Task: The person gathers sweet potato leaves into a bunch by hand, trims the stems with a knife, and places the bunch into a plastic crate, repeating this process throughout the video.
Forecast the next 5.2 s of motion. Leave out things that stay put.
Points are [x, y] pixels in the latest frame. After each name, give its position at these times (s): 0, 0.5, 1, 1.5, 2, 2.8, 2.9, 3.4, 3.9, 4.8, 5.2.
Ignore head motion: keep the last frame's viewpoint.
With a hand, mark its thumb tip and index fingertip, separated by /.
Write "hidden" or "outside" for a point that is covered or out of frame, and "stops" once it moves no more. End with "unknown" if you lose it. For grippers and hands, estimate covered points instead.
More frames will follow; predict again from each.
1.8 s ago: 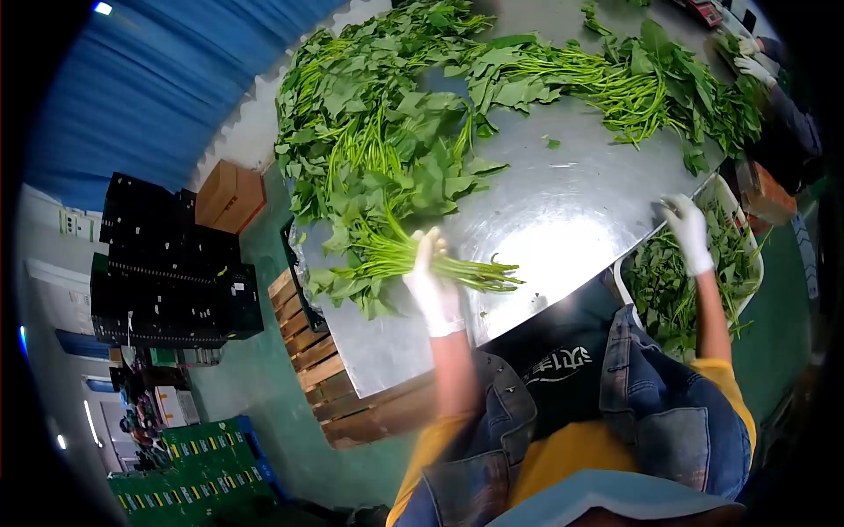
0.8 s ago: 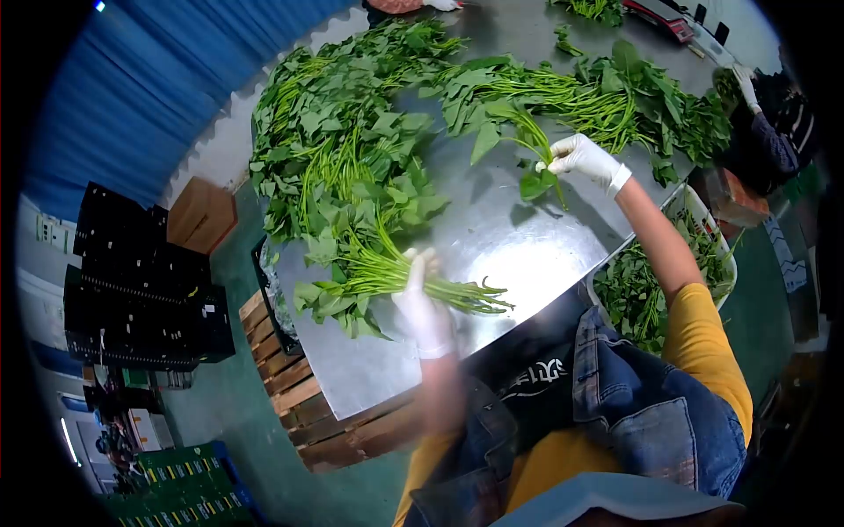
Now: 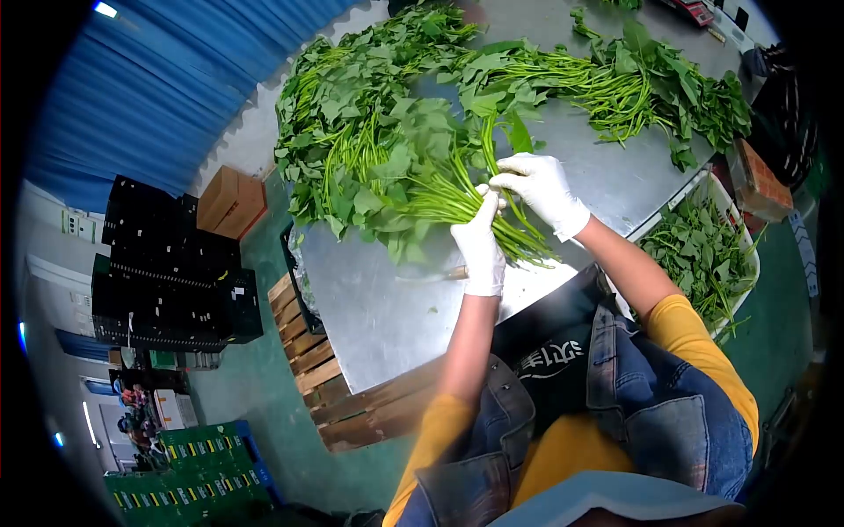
bunch of sweet potato leaves: [442, 200] [432, 205] [429, 210] [439, 207] [414, 203] [477, 192] [477, 196] [353, 269] [318, 323] [323, 296] [353, 272]
loose heap of sweet potato leaves: [369, 152] [369, 152] [369, 152] [369, 152] [369, 152] [369, 152] [369, 152] [369, 152] [376, 173] [439, 150] [474, 140]
left hand: [493, 194]/[486, 187] [483, 203]/[471, 191] [475, 206]/[463, 197] [483, 200]/[476, 199] [452, 196]/[449, 195] [519, 201]/[514, 200] [519, 196]/[515, 195] [346, 245]/[355, 242] [334, 299]/[330, 293] [342, 278]/[338, 272] [377, 253]/[375, 245]
right hand: [498, 183]/[498, 169] [524, 182]/[522, 176] [498, 214]/[519, 233] [507, 224]/[510, 235] [605, 201]/[599, 192] [539, 205]/[531, 204] [559, 214]/[554, 207] [521, 165]/[509, 164] [354, 169]/[329, 182] [488, 127]/[465, 131] [592, 160]/[573, 151]

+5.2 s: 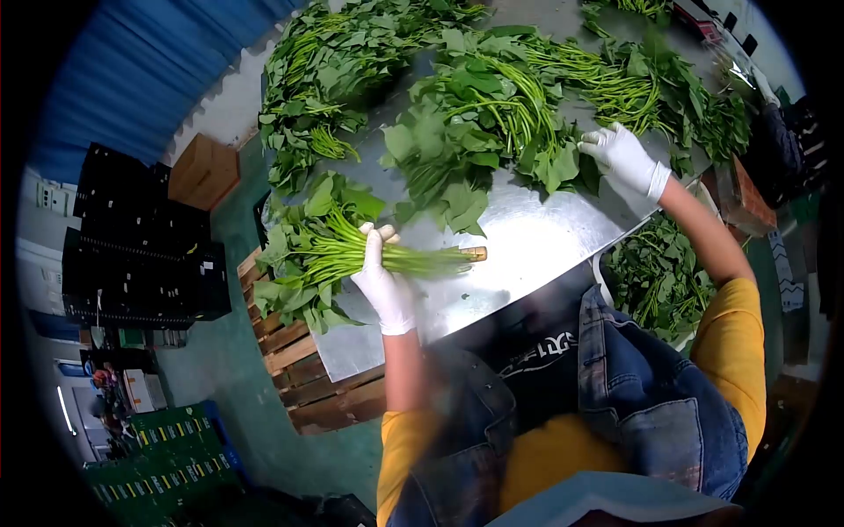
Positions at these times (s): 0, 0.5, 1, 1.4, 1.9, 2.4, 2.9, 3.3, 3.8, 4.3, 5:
bunch of sweet potato leaves: [343, 254] [360, 253] [343, 256] [362, 237] [375, 229] [417, 211] [469, 172] [477, 168] [496, 167] [447, 173] [449, 178]
loose heap of sweet potato leaves: [488, 121] [503, 114] [529, 81] [535, 77] stops
leafy sweet potato stem: hidden hidden hidden hidden hidden [555, 147] [527, 133] [519, 164] hidden hidden hidden
leafy sweet potato stem: hidden hidden hidden hidden hidden hidden hidden hidden hidden [566, 46] [609, 136]
left hand: [372, 234]/[369, 226] [394, 234]/[387, 224] [383, 245]/[372, 235] [398, 227]/[389, 219] [411, 214]/[409, 207] [451, 197]/[446, 192] [516, 174]/[508, 166] [529, 182]/[521, 177] [547, 174]/[537, 169] [491, 175]/[484, 164] [484, 177]/[477, 168]
right hand: [601, 157]/[582, 145] [440, 190]/[404, 174] [567, 113]/[557, 109] [597, 156]/[578, 144] [571, 62]/[564, 58] [602, 214]/[599, 211] [561, 220]/[564, 215] [557, 220]/[552, 216] [583, 198]/[578, 194] [603, 72]/[600, 66] [639, 118]/[624, 93]

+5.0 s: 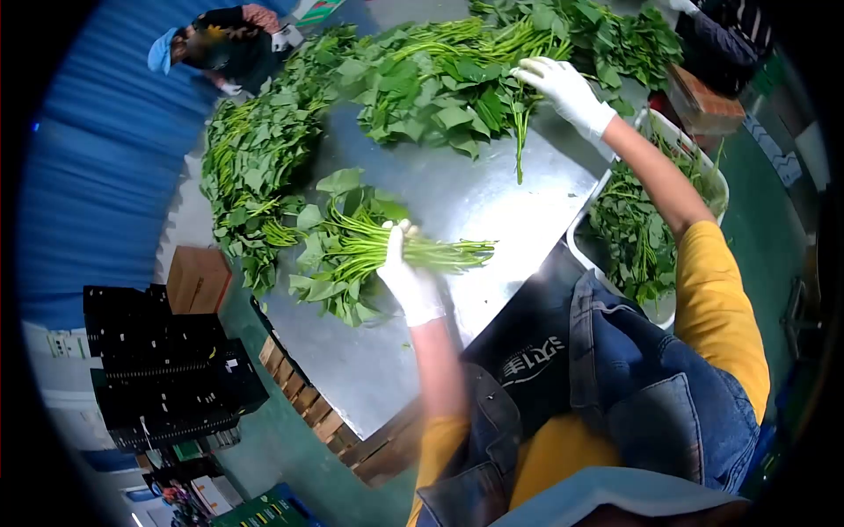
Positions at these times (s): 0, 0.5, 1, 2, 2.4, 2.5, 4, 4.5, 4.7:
bunch of sweet potato leaves: [369, 245] [375, 246] [402, 220] [410, 209] [378, 213] [378, 215] [395, 215] [369, 228] [352, 233]
leafy sweet potato stem: [520, 121] [528, 111] [444, 145] [436, 175] hidden hidden hidden hidden hidden
left hand: [399, 231]/[393, 223] [411, 230]/[403, 222] [456, 198]/[438, 192] [468, 198]/[452, 191] [421, 204]/[418, 198] [419, 205]/[414, 198] [429, 216]/[427, 207] [409, 227]/[407, 209] [379, 229]/[385, 216]
right hand: [545, 87]/[516, 70] [514, 149]/[517, 155] [482, 204]/[481, 206] [475, 185]/[466, 187] [670, 169]/[645, 162] [683, 170]/[645, 171] [525, 156]/[510, 154] [465, 74]/[462, 62] [449, 44]/[447, 34]

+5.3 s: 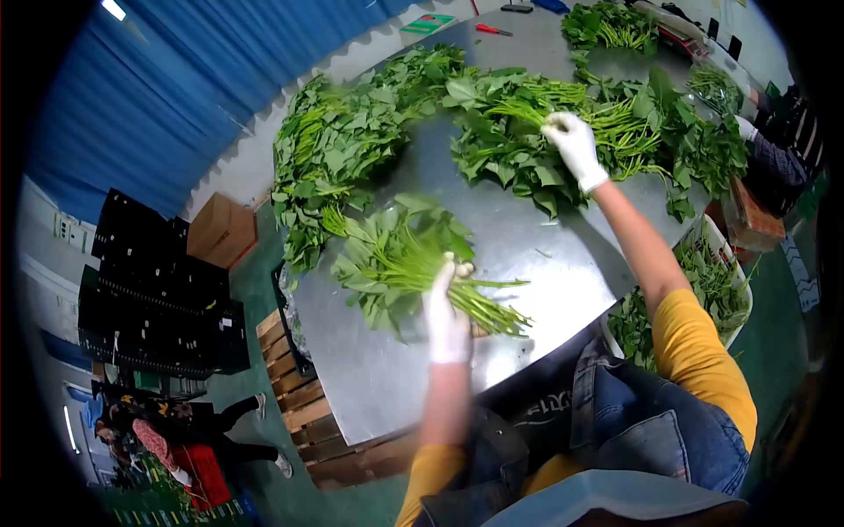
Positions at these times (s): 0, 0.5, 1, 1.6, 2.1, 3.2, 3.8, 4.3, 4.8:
bunch of sweet potato leaves: [415, 270] [428, 293] [421, 291] [410, 298] [427, 286] [402, 304] [409, 302] [410, 305] [394, 319]
leafy sweet potato stem: [514, 111] [538, 174] [683, 184] hidden hidden hidden hidden hidden hidden
leafy sweet potato stem: hidden [498, 231] [498, 231] [523, 238] hidden hidden hidden hidden hidden
leafy sweet potato stem: hidden hidden hidden hidden [588, 146] [619, 295] hidden hidden hidden
left hand: [453, 268]/[456, 259] [462, 281]/[462, 273] [463, 283]/[455, 275] [449, 291]/[441, 280] [468, 283]/[461, 273] [439, 296]/[431, 283] [446, 291]/[436, 281] [451, 294]/[442, 284] [433, 305]/[425, 293]
right hand: [543, 131]/[546, 121] [558, 240]/[553, 237] [665, 248]/[668, 241] [576, 247]/[575, 240] [617, 155]/[614, 144] [682, 268]/[677, 266] [556, 150]/[547, 129] [553, 239]/[549, 233] [555, 231]/[555, 219]

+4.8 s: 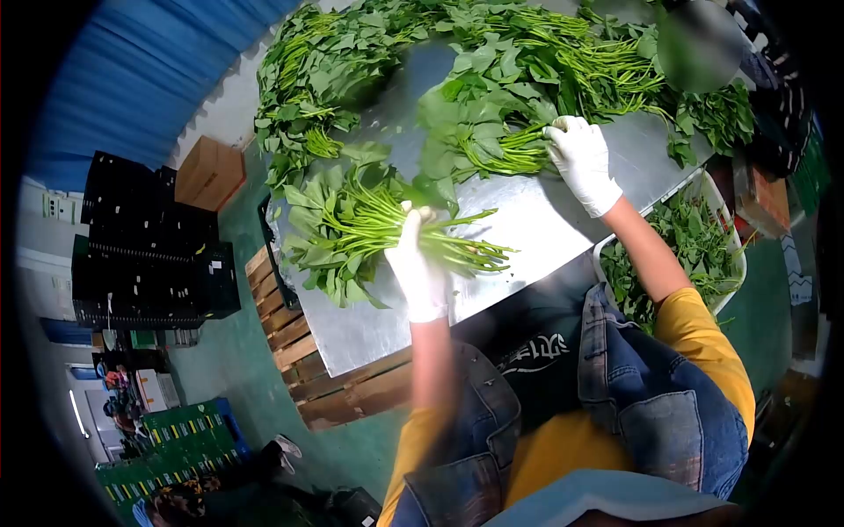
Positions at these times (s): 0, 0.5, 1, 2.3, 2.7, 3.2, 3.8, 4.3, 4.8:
bunch of sweet potato leaves: [373, 231] [369, 233] [379, 225] [442, 164] [428, 164] [414, 171] [416, 172] [424, 173] [405, 188]
leafy sweet potato stem: [508, 137] [487, 119] [557, 84] [480, 120] hidden hidden hidden hidden hidden
left hand: [415, 215]/[407, 204] [410, 220]/[403, 209] [422, 214]/[412, 204] [493, 175]/[480, 163] [481, 174]/[470, 166] [463, 176]/[458, 176] [479, 185]/[461, 169] [472, 176]/[464, 169] [442, 183]/[443, 177]
right hand: [549, 149]/[550, 136] [540, 125]/[541, 127] [566, 136]/[555, 148] [491, 176]/[480, 179] [575, 186]/[569, 176] [655, 185]/[637, 172] [460, 169]/[455, 159] [495, 167]/[489, 172] [663, 165]/[647, 150]

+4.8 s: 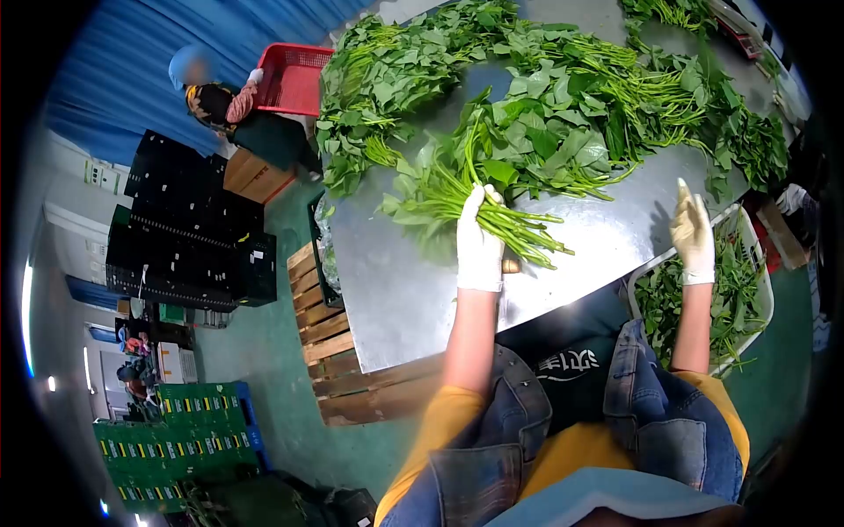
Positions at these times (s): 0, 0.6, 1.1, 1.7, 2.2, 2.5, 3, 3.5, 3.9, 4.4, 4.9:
bunch of sweet potato leaves: [459, 200] [476, 200] [469, 201] [361, 264] [329, 355] [363, 345] [369, 344] [385, 297] [388, 319] [379, 328] [412, 298]
leafy sweet potato stem: hidden hidden hidden hidden hidden hidden [565, 124] [555, 142] hidden hidden hidden
leafy sweet potato stem: hidden hidden hidden hidden hidden hidden hidden hidden hidden [530, 128] [477, 158]
left hand: [493, 200]/[495, 194] [516, 216]/[514, 209] [506, 215]/[504, 207] [407, 257]/[398, 252] [350, 330]/[342, 316] [381, 329]/[378, 323] [401, 327]/[399, 316] [434, 290]/[430, 279] [420, 306]/[423, 296] [414, 309]/[416, 301] [450, 281]/[441, 275]
right hand: [698, 197]/[684, 182] [539, 140]/[534, 122] [633, 116]/[633, 111] [656, 237]/[655, 229] [595, 202]/[592, 180] [598, 192]/[596, 183] [585, 175]/[568, 176] [564, 223]/[550, 220] [648, 221]/[641, 199] [576, 137]/[581, 146] [543, 212]/[530, 221]

